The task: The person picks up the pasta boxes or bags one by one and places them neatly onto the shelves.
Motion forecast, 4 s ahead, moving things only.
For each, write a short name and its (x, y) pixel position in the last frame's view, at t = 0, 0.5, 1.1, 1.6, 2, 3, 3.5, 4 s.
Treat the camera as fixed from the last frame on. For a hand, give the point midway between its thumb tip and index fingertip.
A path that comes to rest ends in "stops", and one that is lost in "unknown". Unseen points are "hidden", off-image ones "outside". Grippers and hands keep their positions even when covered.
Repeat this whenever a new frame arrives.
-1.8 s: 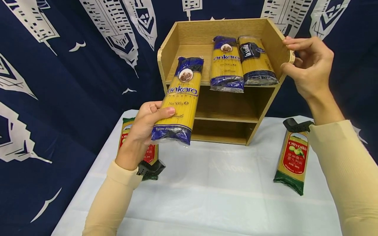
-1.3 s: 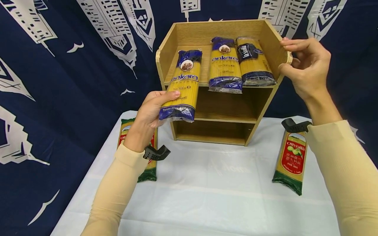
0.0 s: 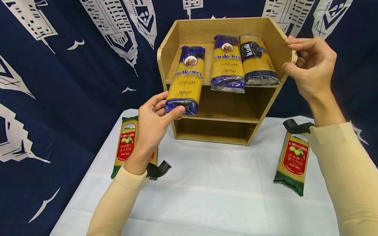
yellow and blue Ankara spaghetti bag: (187, 80) (190, 69) (192, 63) stops
left hand: (180, 99) (185, 86) (187, 76) (187, 77) (181, 83) (153, 128) (146, 155) (149, 164)

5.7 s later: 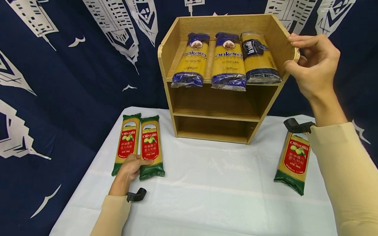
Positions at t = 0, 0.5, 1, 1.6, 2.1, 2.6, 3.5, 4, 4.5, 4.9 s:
green and red Olivoila spaghetti bag: (151, 146) (152, 148) (149, 152) (146, 158) (159, 169) (173, 161) (181, 142) (183, 132) (183, 125) (183, 124)
left hand: (156, 160) (156, 160) (152, 165) (147, 177) (156, 188) (172, 177) (182, 157) (183, 145) (183, 137) (179, 143)

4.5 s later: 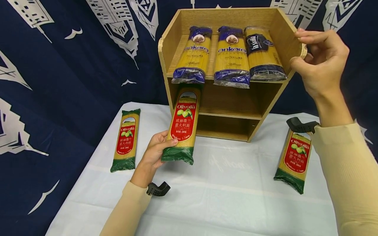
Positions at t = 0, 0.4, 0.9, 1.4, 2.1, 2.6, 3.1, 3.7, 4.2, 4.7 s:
green and red Olivoila spaghetti bag: (184, 123) (184, 122) (184, 121) (186, 113) (188, 105) (187, 105) (187, 105) (188, 93) stops
left hand: (183, 135) (179, 141) (179, 145) (181, 136) (183, 128) (183, 148) (194, 138) (195, 125) (195, 120) (194, 124)

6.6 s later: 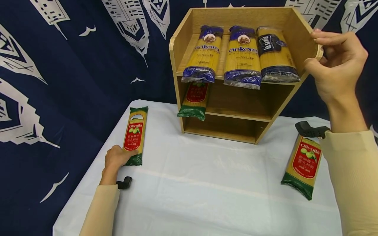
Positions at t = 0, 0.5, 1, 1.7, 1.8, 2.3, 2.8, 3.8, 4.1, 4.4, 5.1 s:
green and red Olivoila spaghetti bag: (134, 136) (136, 135) (138, 135) (140, 140) (140, 142) (141, 147) (149, 150) (197, 155) (207, 150) (211, 143) (216, 126)
left hand: (133, 154) (137, 151) (143, 151) (144, 151) (144, 153) (146, 162) (152, 172) (194, 177) (207, 171) (213, 163) (218, 143)

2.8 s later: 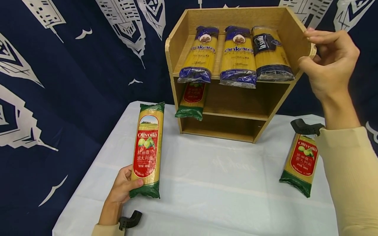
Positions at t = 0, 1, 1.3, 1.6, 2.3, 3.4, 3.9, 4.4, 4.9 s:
green and red Olivoila spaghetti bag: (146, 151) (195, 154) (205, 149) (208, 142) (213, 126) (215, 126) (215, 126) (217, 113) (218, 105)
left hand: (151, 173) (193, 177) (205, 170) (211, 162) (216, 142) (212, 152) (211, 148) (214, 135) (215, 127)

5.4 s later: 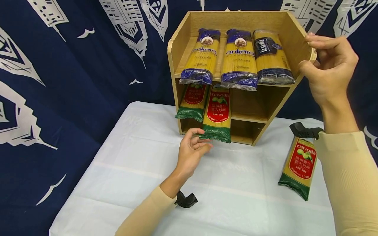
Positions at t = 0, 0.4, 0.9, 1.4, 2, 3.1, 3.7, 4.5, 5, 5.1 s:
green and red Olivoila spaghetti bag: (219, 107) (219, 107) (219, 105) (219, 98) (220, 93) stops
left hand: (212, 139) (222, 147) (226, 141) (226, 131) (226, 124) (188, 113) (175, 98) (184, 91) stops
right hand: (312, 53) (312, 52) (312, 52) (312, 52) (313, 53) (313, 53) (322, 82) (331, 169) (315, 181) (312, 182)

